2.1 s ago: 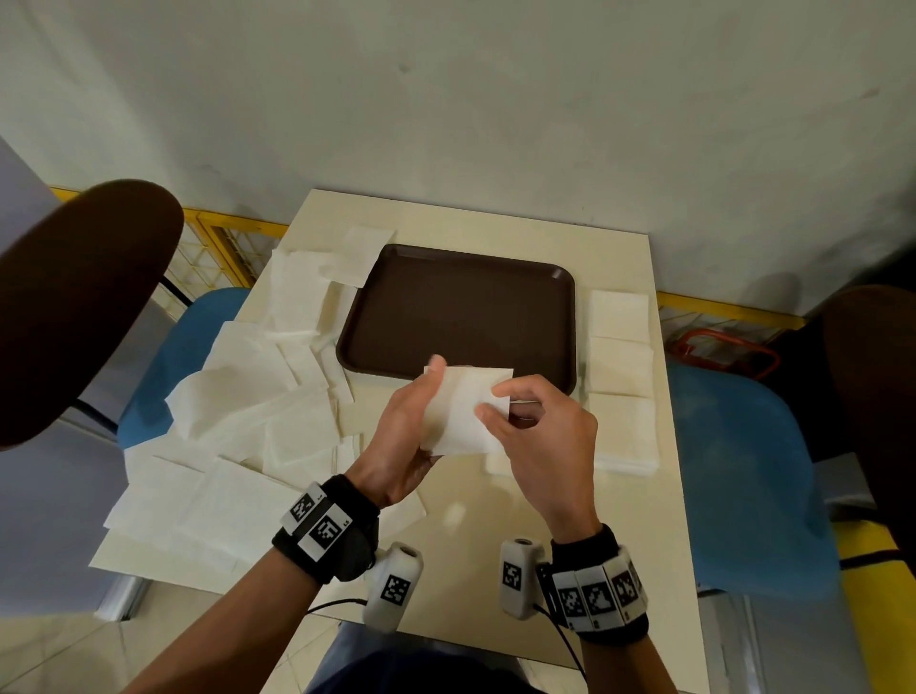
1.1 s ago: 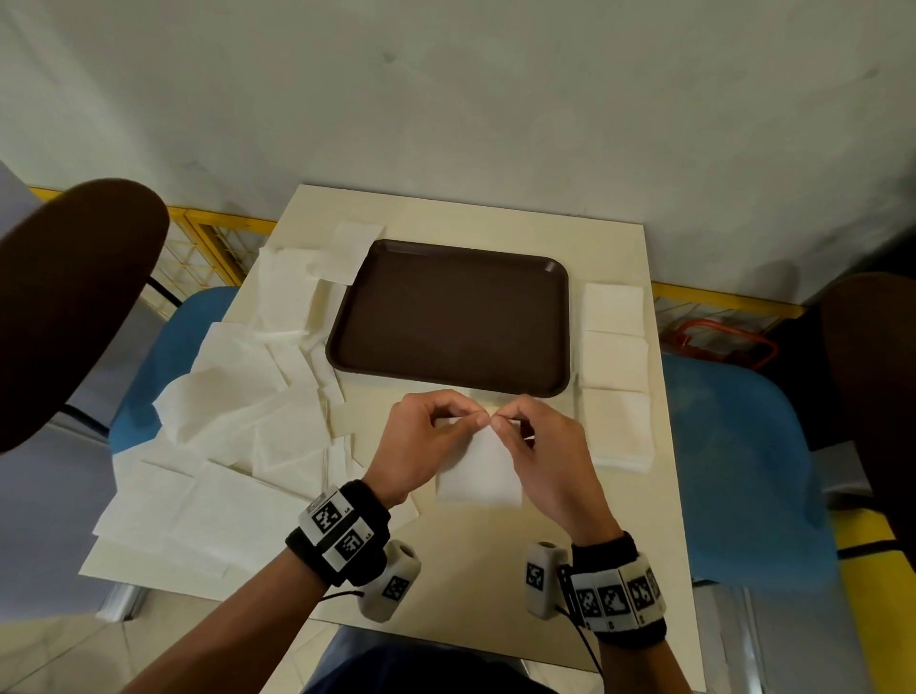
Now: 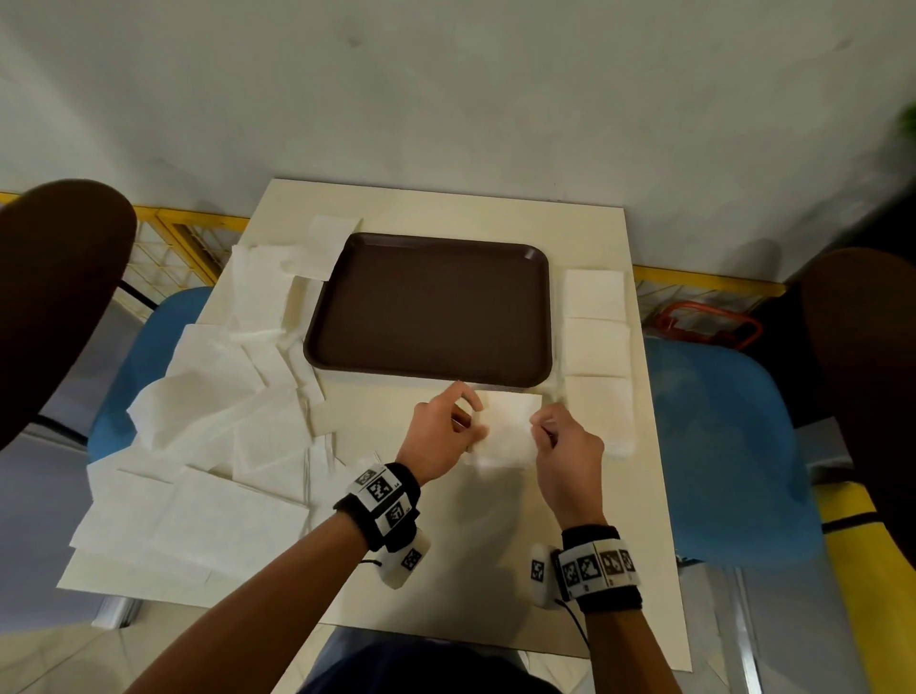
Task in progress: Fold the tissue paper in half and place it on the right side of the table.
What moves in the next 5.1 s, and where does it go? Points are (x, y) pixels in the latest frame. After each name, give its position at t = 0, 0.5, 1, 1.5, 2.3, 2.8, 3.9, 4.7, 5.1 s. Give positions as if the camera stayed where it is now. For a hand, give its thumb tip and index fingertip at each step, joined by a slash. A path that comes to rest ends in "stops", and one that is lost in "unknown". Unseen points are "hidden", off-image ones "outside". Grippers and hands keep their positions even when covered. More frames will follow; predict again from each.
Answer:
white tissue paper: (507, 428) (501, 432) (487, 434) stops
white tissue paper: hidden hidden hidden (296, 519) (245, 452) (213, 452) (174, 467) (209, 440) (215, 443)
left hand: (485, 427)/(475, 412) (477, 437)/(475, 412) (312, 453)/(316, 452) (254, 533)/(254, 492) (227, 451)/(250, 441) (184, 426)/(210, 411) (135, 394)/(167, 417) (165, 379)/(191, 369) (200, 397)/(210, 380)
right hand: (544, 425)/(532, 428) (533, 432)/(521, 421) (390, 455)/(396, 451) (349, 508)/(365, 515) (263, 415)/(299, 391) (253, 435)/(253, 415) (257, 457)/(196, 446) (265, 440)/(261, 454) (274, 433)/(278, 458)

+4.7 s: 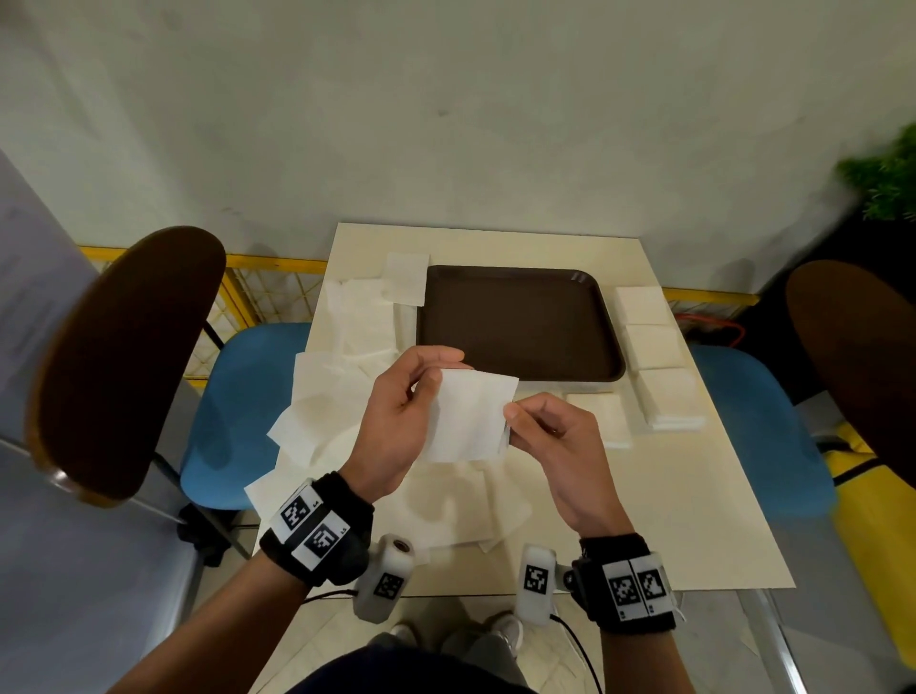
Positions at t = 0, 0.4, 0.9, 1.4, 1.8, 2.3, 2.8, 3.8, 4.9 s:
white tissue paper: (469, 415) (472, 418) (472, 445) (514, 462) (585, 446) (629, 420) (621, 420) (603, 416) (597, 420)
left hand: (433, 369)/(456, 359) (464, 381)/(464, 369) (480, 410)/(474, 403) (536, 402)/(528, 412) (591, 402)/(591, 405) (586, 383)/(587, 399) (610, 392)/(608, 400) (575, 390)/(572, 393) (412, 523)/(403, 476)
right hand: (513, 411)/(507, 424) (515, 406)/(524, 425) (506, 421)/(525, 430) (537, 430)/(553, 418) (600, 404)/(597, 423) (658, 392)/(651, 407) (643, 392)/(637, 407) (624, 417)/(622, 409) (470, 509)/(490, 494)

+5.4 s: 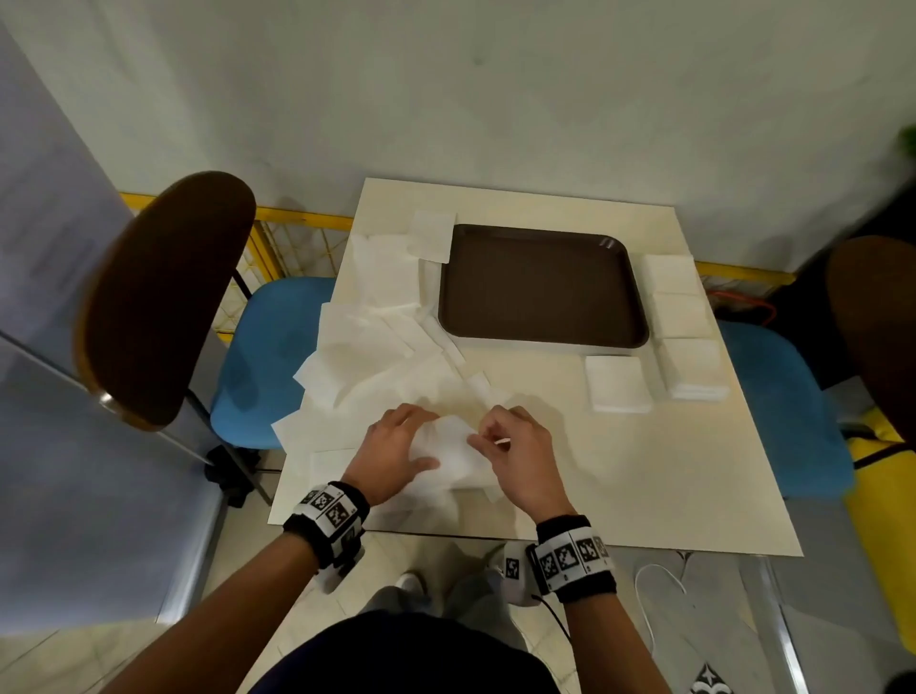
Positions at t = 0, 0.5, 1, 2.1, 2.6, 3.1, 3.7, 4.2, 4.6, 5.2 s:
white tissue paper: (448, 454) (467, 378) (468, 375) (452, 364) (457, 354) (453, 356) (458, 352) (474, 352) (507, 367) (610, 369)
left hand: (438, 461)/(434, 419) (452, 367)/(457, 369) (439, 357)/(459, 330) (405, 356)/(436, 308) (427, 337)/(456, 332) (415, 335)/(446, 340) (420, 304)/(450, 328) (481, 331)/(476, 329) (517, 327)/(518, 334) (604, 327)/(603, 337)
right hand: (471, 439)/(484, 442) (480, 386)/(483, 371) (508, 362)/(503, 319) (494, 340)/(482, 329) (478, 326)/(483, 311) (469, 338)/(480, 315) (469, 344)/(483, 314) (498, 327)/(512, 305) (531, 339)/(544, 360) (633, 337)/(643, 362)

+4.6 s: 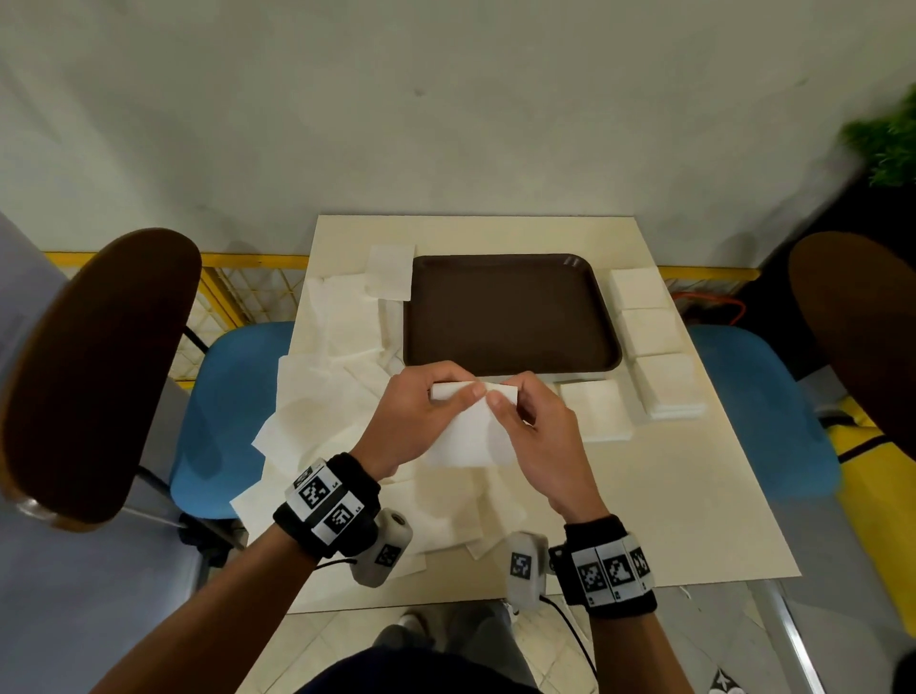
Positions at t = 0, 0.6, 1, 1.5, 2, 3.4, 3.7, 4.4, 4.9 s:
white tissue paper: (471, 426) (582, 412) (600, 402) stops
white tissue paper: hidden hidden hidden hidden hidden (423, 472) (453, 463) (463, 421) (471, 417)
left hand: (478, 383)/(480, 388) (572, 367)/(571, 378) (584, 368)/(566, 374) (575, 386)/(576, 383) (511, 419)/(512, 420) (404, 439)/(396, 414) (395, 452)/(423, 395) (425, 403)/(459, 404) (444, 375)/(473, 394)
right hand: (494, 393)/(511, 414) (602, 374)/(615, 399) (618, 388)/(624, 382) (628, 398)/(629, 398) (551, 424)/(557, 425) (461, 455)/(496, 410) (481, 431)/(467, 427) (479, 400)/(491, 383) (480, 397)/(493, 376)

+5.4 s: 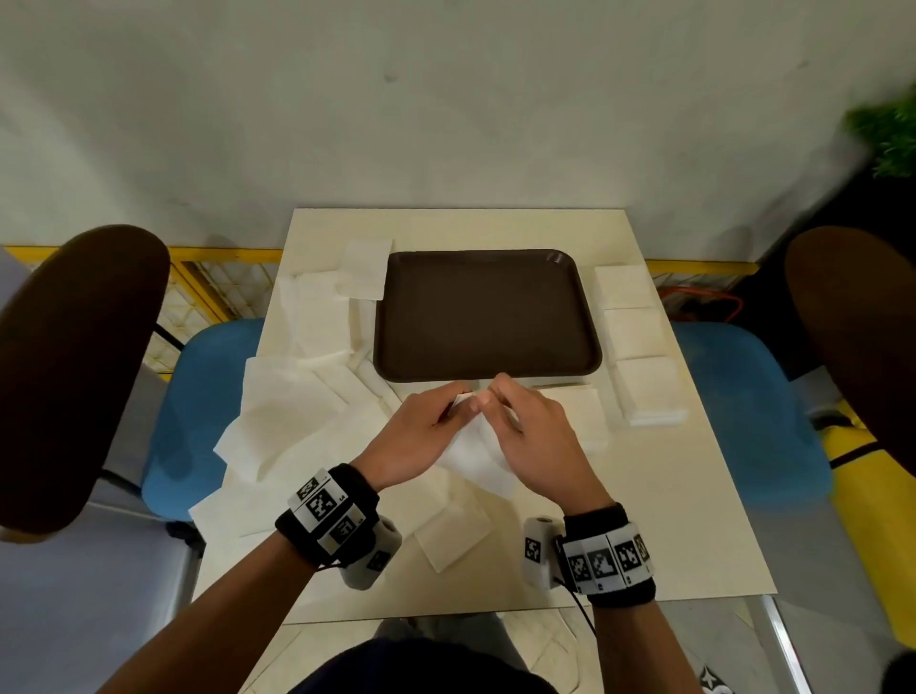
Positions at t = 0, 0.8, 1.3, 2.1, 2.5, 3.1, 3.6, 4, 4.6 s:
white tissue paper: (478, 451) (583, 417) (573, 417) stops
white tissue paper: hidden hidden hidden hidden (399, 493) (409, 513) (406, 500) (402, 444) (418, 440)
left hand: (481, 397)/(479, 417) (561, 386)/(559, 404) (550, 394)/(543, 396) (382, 482)/(389, 468) (362, 509)/(371, 488) (393, 529)/(392, 510) (378, 489)/(383, 500) (365, 410)/(365, 424) (387, 433)/(401, 411)
right hand: (486, 394)/(493, 411) (599, 383)/(615, 404) (594, 389)/(599, 391) (438, 462)/(448, 459) (428, 490)/(431, 486) (436, 484)/(433, 484) (434, 479)/(433, 485) (404, 470)/(415, 441) (435, 413)/(445, 410)

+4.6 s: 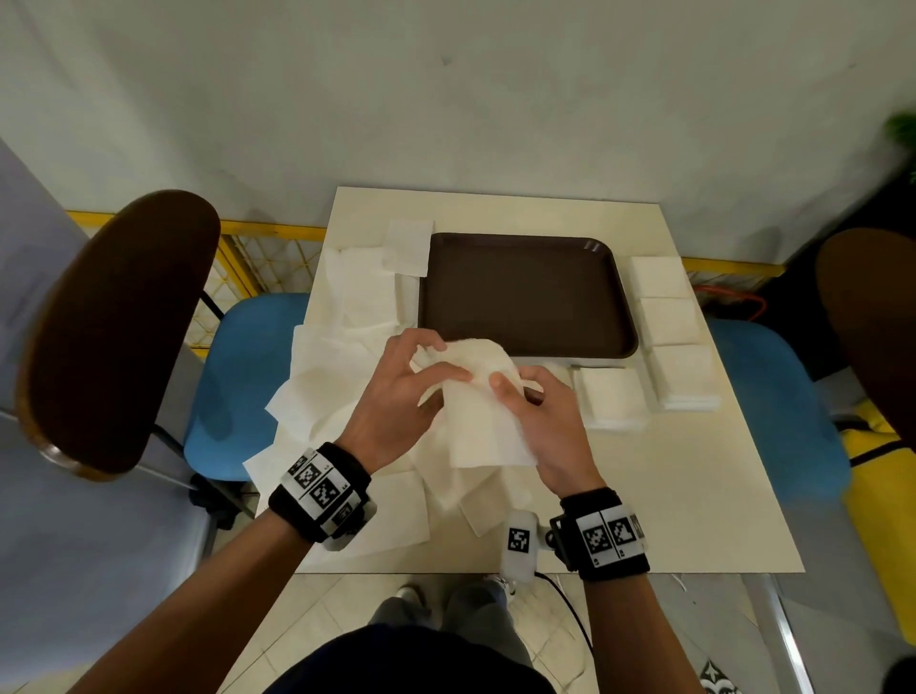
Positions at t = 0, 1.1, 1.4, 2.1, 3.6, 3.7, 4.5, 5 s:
white tissue paper: (479, 401) (475, 397) (475, 399) (472, 438) (461, 404) (461, 404) (477, 404) (534, 419)
left hand: (448, 394)/(465, 372) (432, 377)/(447, 396) (439, 380)/(449, 393) (420, 405)/(414, 407) (416, 373)/(454, 363) (413, 368)/(457, 362) (450, 367)/(467, 369) (533, 363)/(525, 384)
right hand: (499, 374)/(504, 374) (511, 385)/(515, 390) (510, 387)/(514, 393) (513, 435)/(510, 431) (463, 389)/(482, 377) (462, 388)/(481, 376) (473, 400)/(509, 384) (545, 367)/(555, 382)

